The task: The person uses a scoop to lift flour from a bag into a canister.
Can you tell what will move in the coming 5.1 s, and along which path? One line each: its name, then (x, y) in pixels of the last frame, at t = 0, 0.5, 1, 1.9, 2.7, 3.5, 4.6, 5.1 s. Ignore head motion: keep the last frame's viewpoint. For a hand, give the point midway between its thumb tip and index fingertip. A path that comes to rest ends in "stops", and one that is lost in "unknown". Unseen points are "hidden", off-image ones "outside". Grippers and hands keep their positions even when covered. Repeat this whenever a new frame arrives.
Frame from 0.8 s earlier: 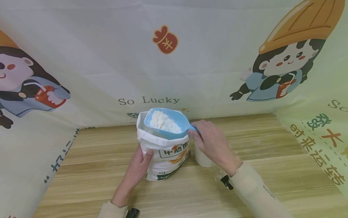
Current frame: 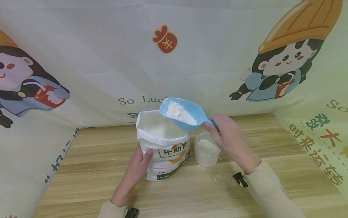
light blue plastic scoop: (186, 115) (199, 116) (214, 122) (232, 136) (235, 140) (233, 140) (229, 137) (227, 137)
right hand: (200, 123) (211, 124) (224, 131) (241, 140) (244, 139) (241, 137) (234, 134) (229, 133)

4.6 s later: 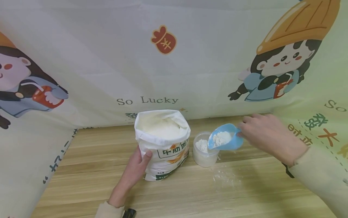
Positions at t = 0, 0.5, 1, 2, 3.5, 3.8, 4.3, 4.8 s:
light blue plastic scoop: (228, 137) (226, 137) (223, 137) (216, 135) (221, 119) (207, 118) (185, 121) (176, 125)
right hand: (233, 134) (228, 133) (226, 132) (224, 128) (233, 121) (222, 120) (201, 121) (189, 122)

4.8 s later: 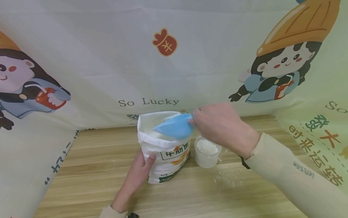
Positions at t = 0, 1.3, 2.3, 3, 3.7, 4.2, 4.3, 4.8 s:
light blue plastic scoop: (177, 127) (168, 133) (167, 130) (169, 130) (167, 130) stops
right hand: (190, 124) (182, 131) (177, 130) (179, 127) (173, 133) (173, 128) (173, 129) (175, 129)

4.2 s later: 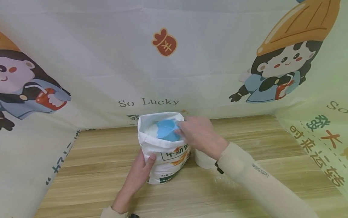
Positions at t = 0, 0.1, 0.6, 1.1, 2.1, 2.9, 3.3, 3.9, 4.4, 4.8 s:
light blue plastic scoop: (168, 130) (168, 130) (166, 129) (165, 128) (175, 123) (195, 116) (210, 117) (226, 126) (232, 135) (233, 138)
right hand: (173, 129) (173, 129) (175, 130) (176, 129) (188, 126) (206, 123) (219, 124) (235, 131) (240, 137) (241, 139)

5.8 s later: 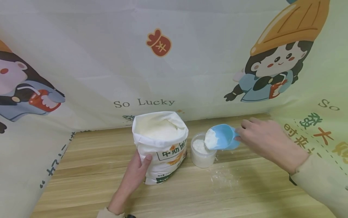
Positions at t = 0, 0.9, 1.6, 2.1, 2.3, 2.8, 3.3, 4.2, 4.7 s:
light blue plastic scoop: (223, 137) (217, 137) (216, 135) (220, 135) (222, 134) (227, 134) (235, 137) (241, 149) (239, 151)
right hand: (228, 135) (226, 132) (227, 129) (228, 135) (230, 136) (237, 140) (241, 148) (245, 157) (243, 159)

